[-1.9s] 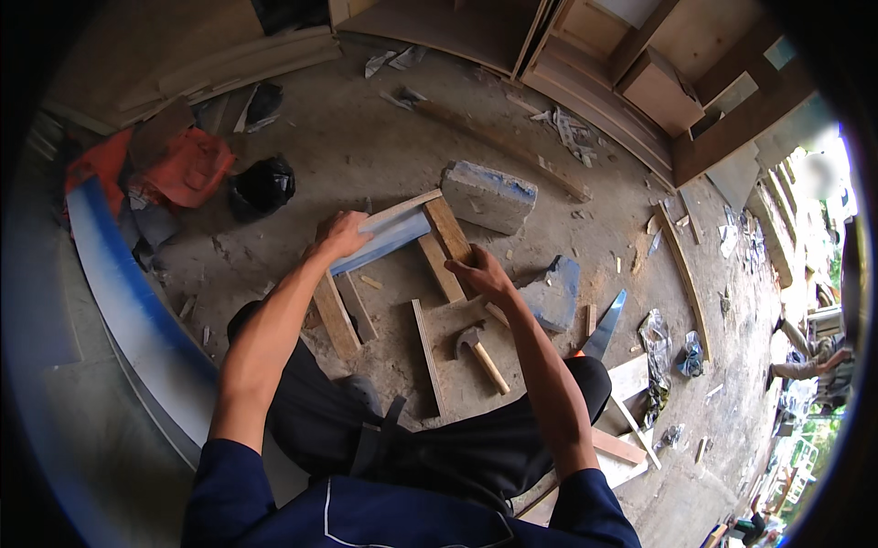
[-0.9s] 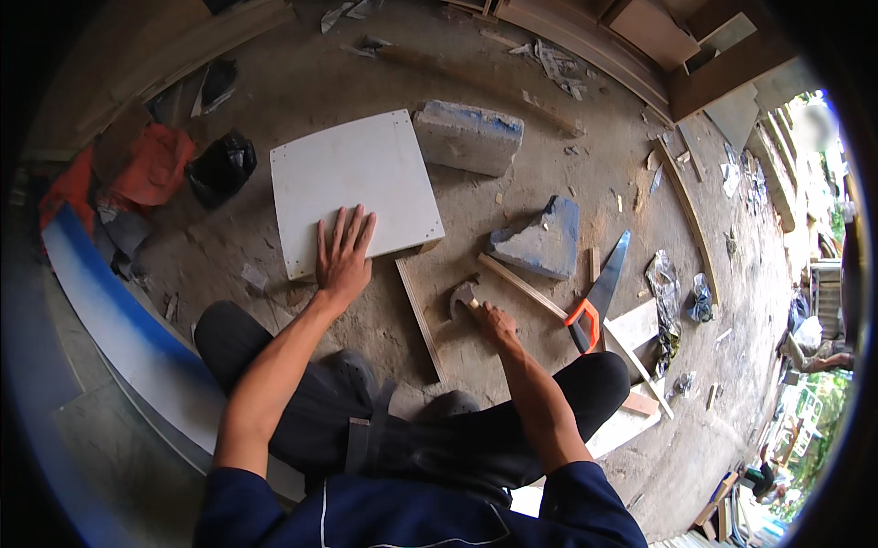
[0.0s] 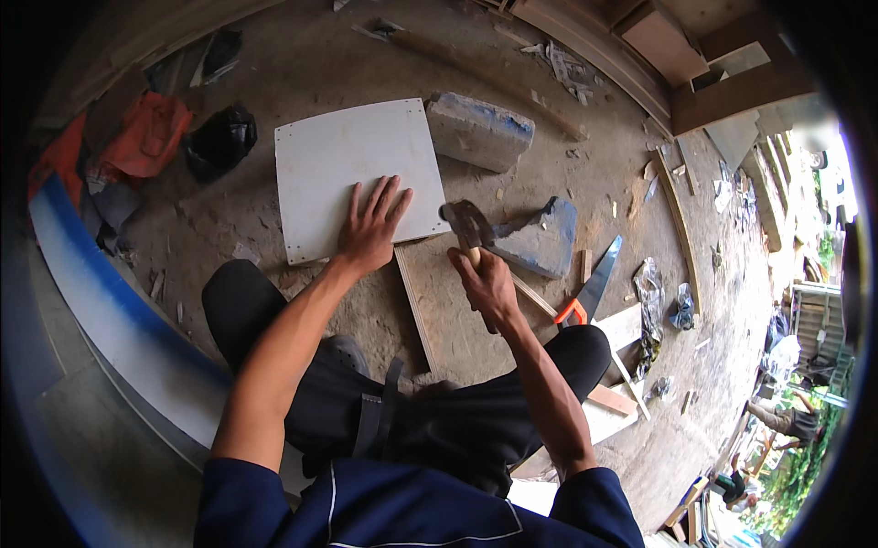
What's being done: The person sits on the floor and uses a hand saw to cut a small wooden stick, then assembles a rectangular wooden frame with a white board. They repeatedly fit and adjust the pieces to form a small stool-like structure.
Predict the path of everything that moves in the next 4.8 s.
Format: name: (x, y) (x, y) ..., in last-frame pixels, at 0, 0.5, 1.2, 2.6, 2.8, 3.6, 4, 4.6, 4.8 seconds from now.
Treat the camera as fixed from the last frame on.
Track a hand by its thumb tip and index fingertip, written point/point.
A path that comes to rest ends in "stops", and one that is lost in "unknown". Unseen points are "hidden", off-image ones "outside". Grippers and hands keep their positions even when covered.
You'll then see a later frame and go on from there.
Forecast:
claw hammer with wooden handle: (475, 255) (478, 258) (478, 277) (466, 302) stops
left hand: (383, 232)/(408, 189) (381, 232)/(407, 190) (368, 192)/(352, 168) (298, 204)/(288, 223) (299, 206)/(288, 218) (333, 193)/(317, 161) (332, 189)/(316, 158) (264, 182)/(264, 170) (250, 242)/(264, 235)
right hand: (455, 255)/(466, 272) (456, 256)/(468, 274) (469, 283)/(479, 286) (416, 177)/(445, 153) (418, 178)/(446, 155) (412, 188)/(425, 157) (407, 182)/(422, 150) (421, 167)/(431, 144) (444, 198)/(437, 182)

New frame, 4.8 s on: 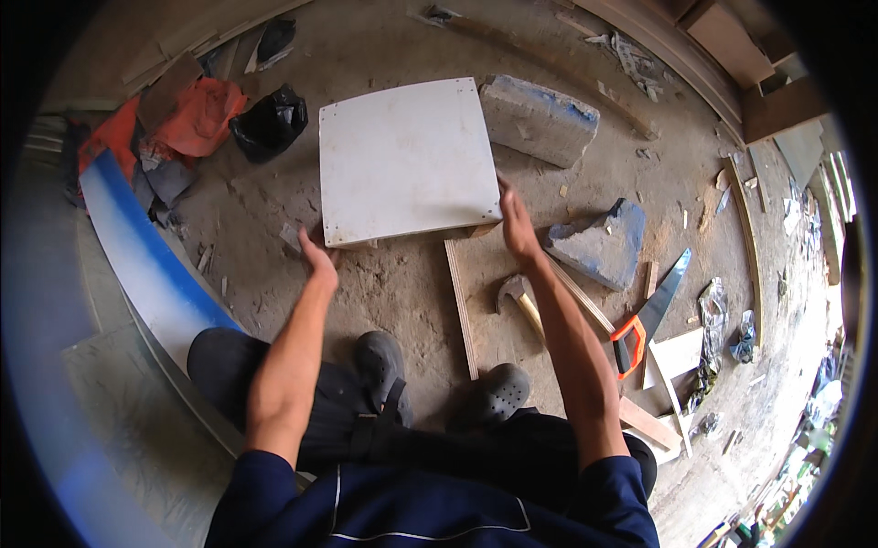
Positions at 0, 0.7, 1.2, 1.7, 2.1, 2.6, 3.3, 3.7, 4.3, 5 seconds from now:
wooden stool with white top: (406, 162) (401, 155) (402, 186) (424, 179) (420, 189) (422, 186) (421, 177) (417, 185) (433, 199) (422, 239)
left hand: (296, 224)/(313, 219) (305, 196)/(311, 186) (318, 185)/(320, 189) (349, 226)/(355, 223) (398, 271)/(365, 241) (395, 273)/(362, 239) (388, 241)/(354, 209) (382, 205)/(343, 186) (387, 212)/(349, 194) (332, 198)/(330, 174)
right hand: (496, 189)/(493, 173) (482, 159)/(485, 168) (474, 128)/(480, 149) (500, 215)/(497, 212) (481, 252)/(499, 220) (484, 255)/(499, 220) (476, 253)/(495, 228) (476, 255)/(492, 245) (482, 258)/(498, 240) (496, 189)/(483, 193)

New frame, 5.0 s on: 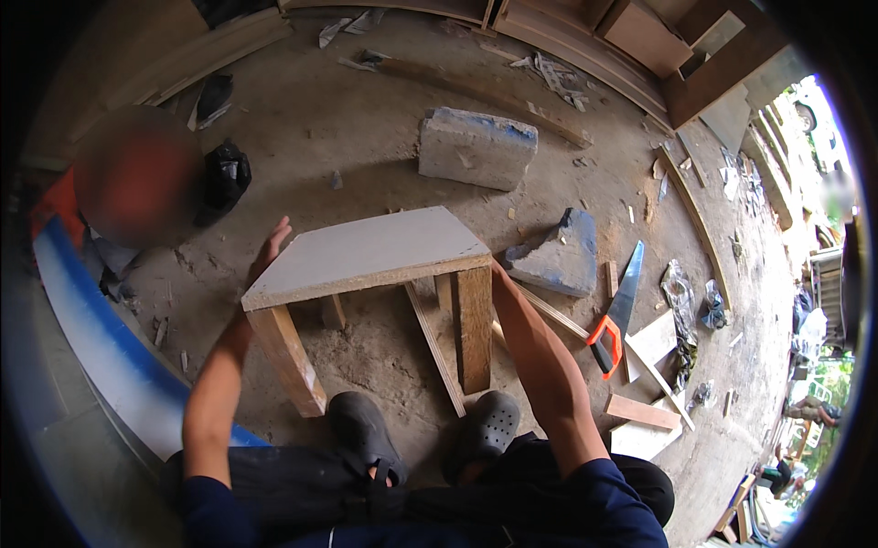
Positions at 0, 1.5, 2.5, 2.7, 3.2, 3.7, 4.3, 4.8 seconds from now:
wooden stool with white top: (377, 285) (380, 243) (350, 215) (356, 225) (356, 232) (353, 232) (355, 235) (364, 223)
left hand: (280, 254)/(275, 230) (296, 181)/(291, 198) (272, 165)/(262, 176) (280, 179)/(267, 187) (280, 183)/(270, 196) (260, 245)/(282, 238) (320, 172)/(316, 177) (299, 153)/(299, 164)
right hand: (443, 222)/(429, 229) (515, 162)/(464, 175) (456, 193)/(445, 201) (453, 195)/(445, 205) (442, 192)/(443, 204) (446, 197)/(453, 211) (473, 182)/(461, 202) (444, 171)/(424, 192)

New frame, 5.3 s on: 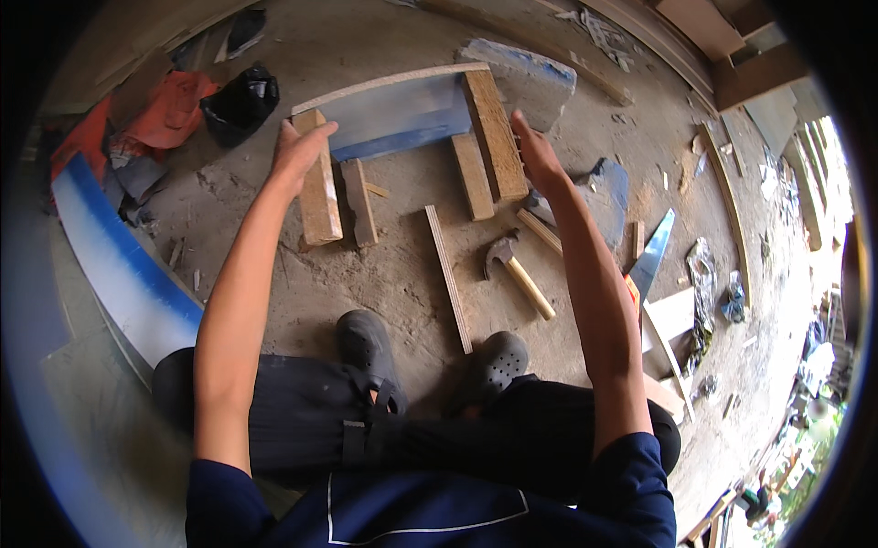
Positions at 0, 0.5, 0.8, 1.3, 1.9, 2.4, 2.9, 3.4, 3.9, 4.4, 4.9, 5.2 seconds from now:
narrow plywood strip: (449, 278) (450, 277) (411, 228) (421, 180) (417, 178) (413, 185) (403, 187) (409, 182) stops
left hand: (334, 124)/(308, 122) (288, 122)/(317, 132) (380, 196)/(380, 199) (427, 216)/(421, 189) (422, 205)/(406, 177) (420, 198)/(418, 174) (419, 192)/(414, 171) (373, 246)/(349, 229) (370, 247)/(357, 238) (371, 250)/(357, 238) (370, 250)/(356, 237) (372, 246)/(356, 227)
right hand: (513, 116)/(499, 139) (443, 282)/(457, 270) (428, 227)/(435, 234) (432, 192)/(433, 186) (468, 166)/(478, 157) (468, 148)/(479, 136) (478, 147)/(479, 143) (486, 140)/(482, 137) (487, 140)/(481, 138) stops

